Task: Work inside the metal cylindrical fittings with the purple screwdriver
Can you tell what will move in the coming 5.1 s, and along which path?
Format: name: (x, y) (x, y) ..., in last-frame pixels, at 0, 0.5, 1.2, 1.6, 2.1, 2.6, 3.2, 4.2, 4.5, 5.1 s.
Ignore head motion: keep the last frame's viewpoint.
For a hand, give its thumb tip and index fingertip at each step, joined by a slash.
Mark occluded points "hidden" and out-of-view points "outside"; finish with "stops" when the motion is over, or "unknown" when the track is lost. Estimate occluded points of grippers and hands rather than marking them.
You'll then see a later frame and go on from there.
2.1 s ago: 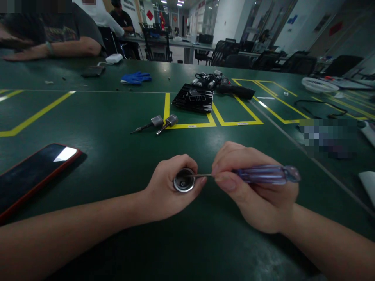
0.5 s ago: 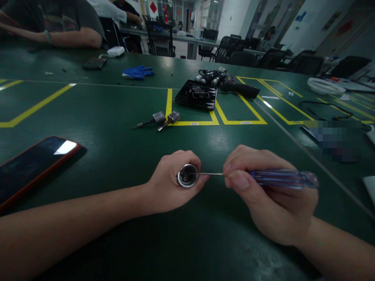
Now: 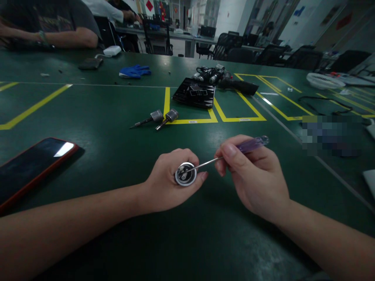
purple screwdriver: (234, 151) (246, 159) (246, 165) (242, 163) (241, 165) (249, 180) (249, 176) (254, 177) (256, 178) (250, 179)
right hand: (224, 150)/(221, 157) (224, 162)/(222, 170) (223, 168)/(222, 174) (224, 162)/(225, 173) (222, 155)/(228, 175) (225, 169)/(228, 187) (226, 165)/(229, 184) (231, 165)/(233, 185) (231, 166)/(236, 190) (227, 167)/(230, 188)

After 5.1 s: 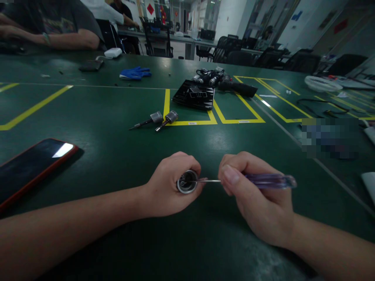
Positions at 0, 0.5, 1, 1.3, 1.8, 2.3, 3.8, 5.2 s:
purple screwdriver: (249, 181) (249, 177) (246, 178) (248, 178) (256, 181) (259, 207) (249, 170) (251, 181)
right hand: (226, 169)/(229, 190) (228, 165)/(230, 185) (224, 168)/(226, 186) (226, 168)/(227, 188) (230, 173)/(232, 190) (217, 189)/(226, 212) (226, 160)/(229, 180) (221, 169)/(229, 192)

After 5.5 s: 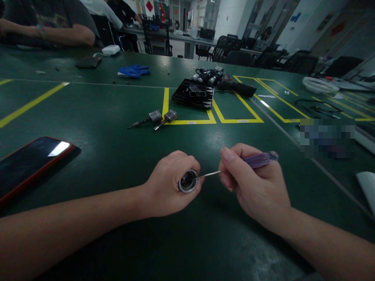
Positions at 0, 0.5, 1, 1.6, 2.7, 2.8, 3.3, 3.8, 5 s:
purple screwdriver: (241, 164) (252, 174) (244, 169) (255, 187) (264, 180) (263, 206) (241, 167) (315, 114) (301, 96)
metal cylindrical fitting: (188, 181) (188, 181) (188, 182) (188, 182) (187, 180) (187, 180) (187, 180) (179, 136) hidden
left hand: (201, 178)/(195, 180) (201, 178)/(195, 179) (201, 179)/(195, 181) (202, 180)/(196, 181) (204, 181)/(193, 179) (204, 181)/(193, 181) (199, 177)/(195, 180) (205, 144)/(194, 138) unknown
right hand: (221, 152)/(226, 176) (228, 161)/(230, 182) (222, 155)/(226, 178) (223, 177)/(227, 197) (238, 168)/(242, 188) (226, 196)/(228, 213) (225, 159)/(227, 179) (310, 93)/(315, 112) (304, 90)/(301, 93)

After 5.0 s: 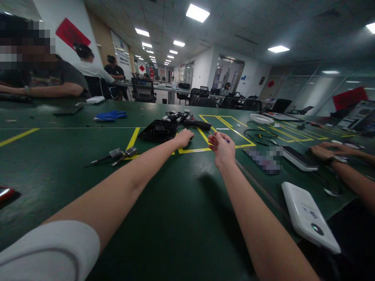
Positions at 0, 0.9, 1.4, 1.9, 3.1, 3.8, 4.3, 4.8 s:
purple screwdriver: (216, 136) (172, 153) (91, 208) hidden (151, 173) (133, 219) (132, 220) (135, 203)
metal cylindrical fitting: (129, 153) (131, 154) (133, 154) hidden (118, 182) (115, 198) (115, 203) (116, 202)
right hand: (216, 132)/(215, 134) (175, 147)/(171, 148) unknown

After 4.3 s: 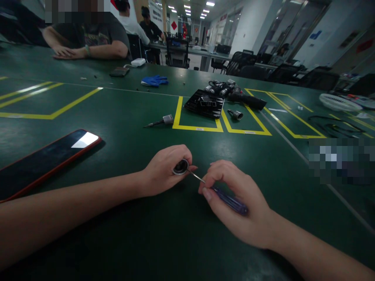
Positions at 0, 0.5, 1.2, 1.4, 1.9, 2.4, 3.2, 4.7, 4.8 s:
purple screwdriver: (218, 193) (222, 177) (222, 181) (222, 177) (222, 189) (221, 181) (222, 185) stops
right hand: (208, 196)/(208, 196) (208, 179)/(211, 180) (209, 179)/(207, 181) (210, 178)/(208, 179) (211, 189)/(205, 188) (209, 182)/(206, 183) stops

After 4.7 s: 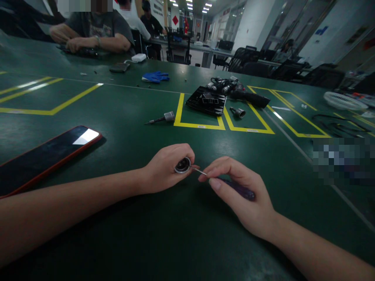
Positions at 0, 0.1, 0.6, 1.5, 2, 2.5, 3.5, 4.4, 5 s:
purple screwdriver: (224, 183) (223, 183) (224, 177) (226, 191) (227, 193) (228, 189) (225, 196) (225, 181) (227, 179)
right hand: (212, 180)/(208, 181) (211, 181)/(207, 183) (213, 175)/(210, 177) (216, 190)/(210, 192) (217, 191)/(210, 194) (220, 188)/(213, 191) (215, 195)/(206, 197) (215, 179)/(211, 184) (215, 177)/(212, 183)

